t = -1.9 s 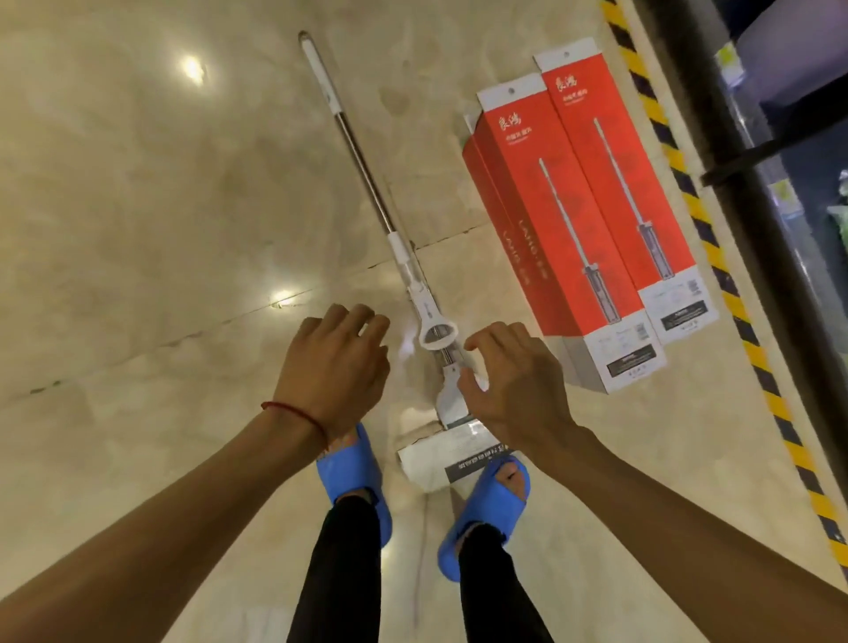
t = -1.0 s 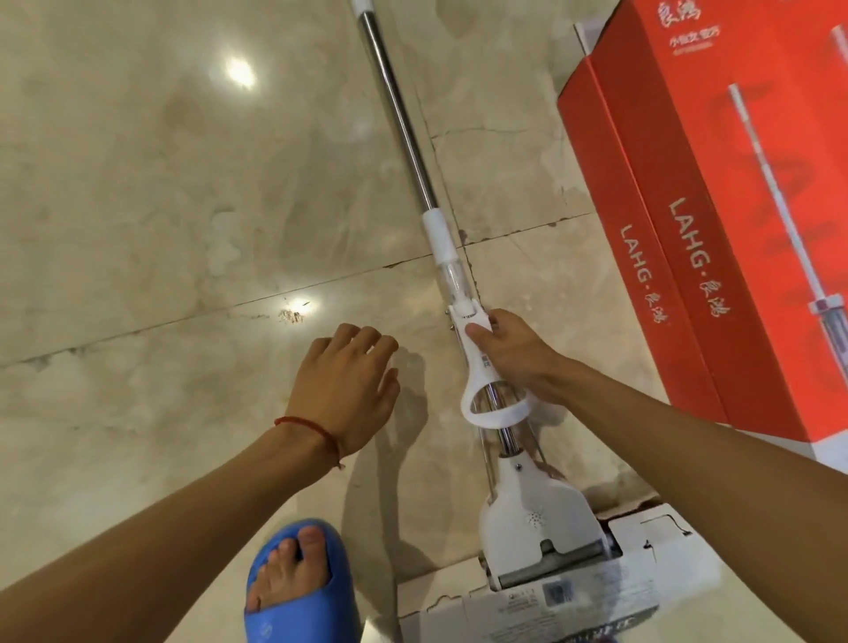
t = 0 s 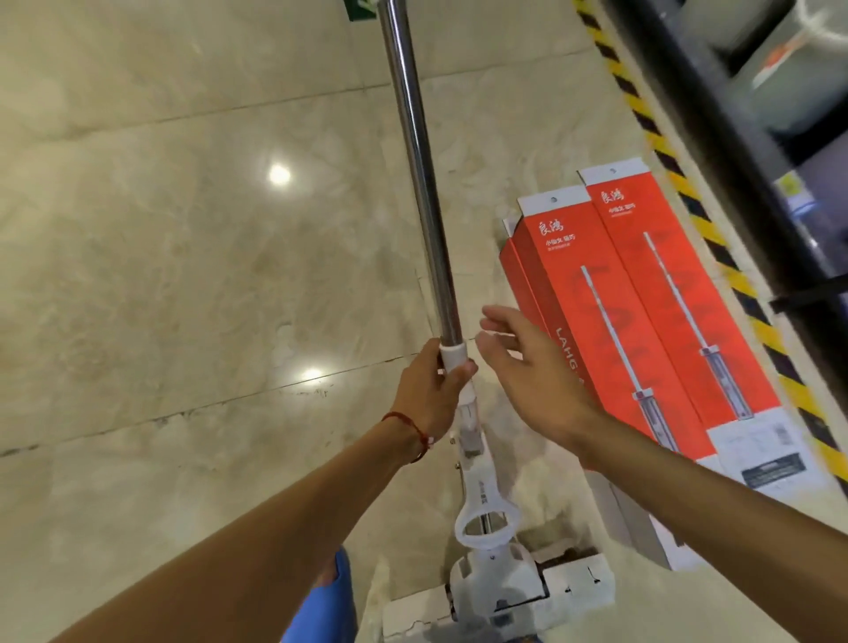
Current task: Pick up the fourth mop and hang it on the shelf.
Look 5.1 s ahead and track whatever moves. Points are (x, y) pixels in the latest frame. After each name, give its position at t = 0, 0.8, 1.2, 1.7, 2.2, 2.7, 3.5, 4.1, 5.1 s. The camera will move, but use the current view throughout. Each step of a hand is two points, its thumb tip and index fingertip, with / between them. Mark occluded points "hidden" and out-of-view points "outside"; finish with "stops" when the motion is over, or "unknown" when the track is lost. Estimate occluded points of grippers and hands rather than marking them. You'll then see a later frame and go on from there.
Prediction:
white mop with steel pole: (456, 361) (612, 431) hidden hidden hidden hidden hidden hidden hidden

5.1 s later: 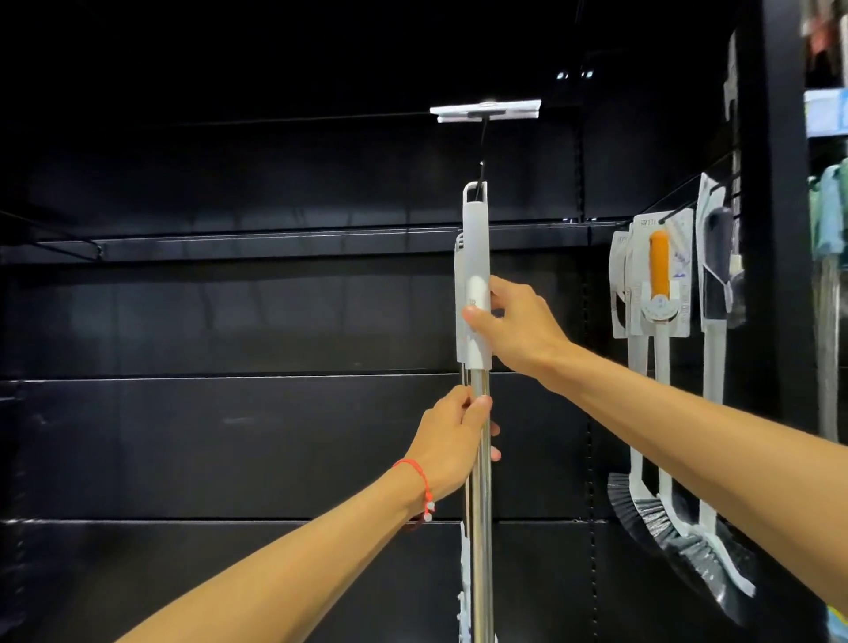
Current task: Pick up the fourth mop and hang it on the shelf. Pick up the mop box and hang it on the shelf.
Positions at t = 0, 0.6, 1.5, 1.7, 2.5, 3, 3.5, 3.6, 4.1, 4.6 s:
white mop with steel pole: (481, 517) (479, 495) (483, 549) stops
left hand: (482, 394)/(489, 409) (485, 404)/(473, 396) (445, 426)/(445, 399) (433, 481)/(435, 451) outside unknown
right hand: (465, 304)/(472, 283) (462, 322)/(478, 315) (463, 423)/(465, 394) (455, 500)/(457, 468) outside unknown

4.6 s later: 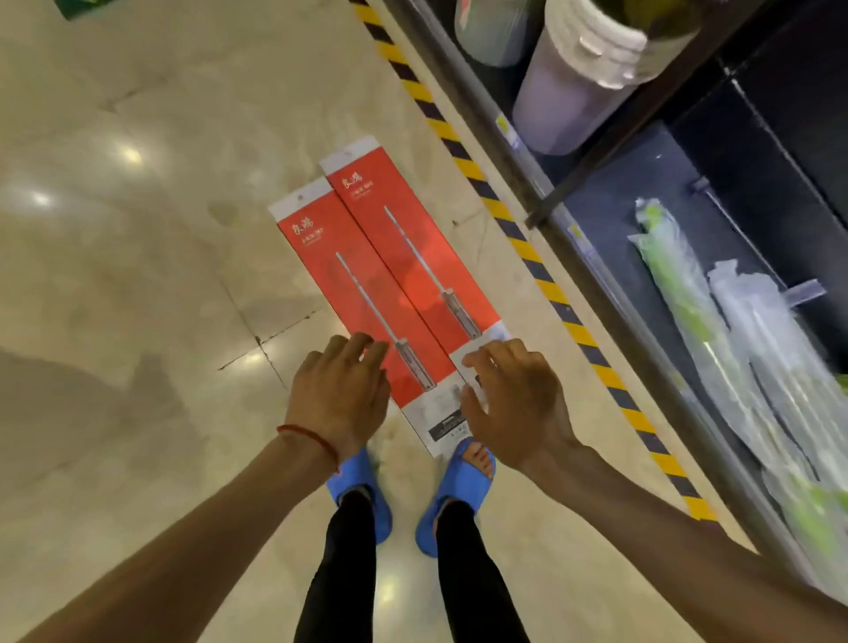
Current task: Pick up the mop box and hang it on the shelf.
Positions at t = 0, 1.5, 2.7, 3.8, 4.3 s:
long red mop box: (375, 316) (376, 327) (440, 422) outside hidden
left hand: (375, 380)/(372, 358) (374, 343)/(365, 350) (305, 338)/(340, 332) unknown
right hand: (468, 389)/(472, 371) (402, 357)/(412, 346) (432, 416)/(441, 379) unknown

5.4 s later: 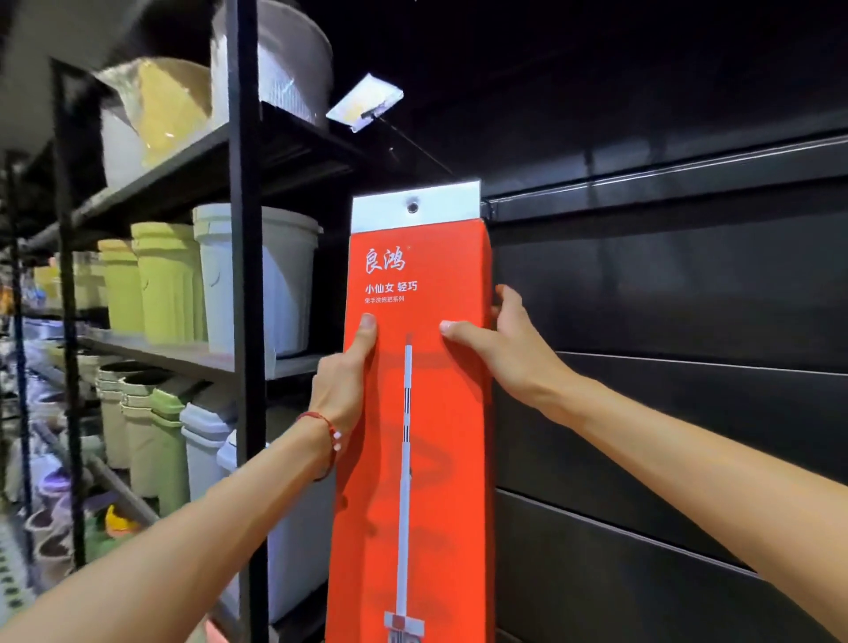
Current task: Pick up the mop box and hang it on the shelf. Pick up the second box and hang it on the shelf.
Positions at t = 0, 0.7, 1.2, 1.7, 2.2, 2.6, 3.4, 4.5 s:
long red mop box: (411, 464) (354, 341) (362, 325) (368, 342) (414, 364) (461, 355) (471, 361) (467, 378)
left hand: (374, 308)/(395, 347) (346, 232)/(375, 268) (346, 229)/(376, 258) (366, 251)/(386, 285) (414, 272)/(423, 303) (452, 299)/(458, 306) (467, 365)/(456, 337) (370, 629)/(366, 593)
right hand: (434, 310)/(485, 281) (398, 161)/(420, 168) (400, 137)/(407, 166) (416, 181)/(444, 189) (436, 278)/(483, 260) (474, 291)/(498, 280) (492, 353)/(515, 319) outside

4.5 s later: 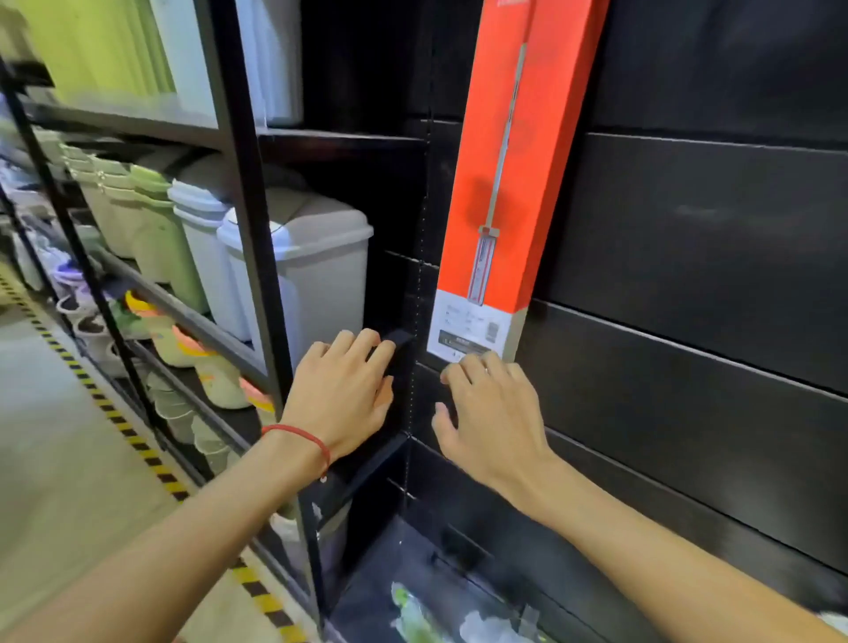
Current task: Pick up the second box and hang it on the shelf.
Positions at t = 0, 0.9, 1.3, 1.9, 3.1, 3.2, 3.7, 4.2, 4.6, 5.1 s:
left hand: (388, 380)/(382, 354) outside outside outside outside outside outside outside outside outside
right hand: (441, 406)/(456, 395) outside outside outside outside outside outside outside outside outside

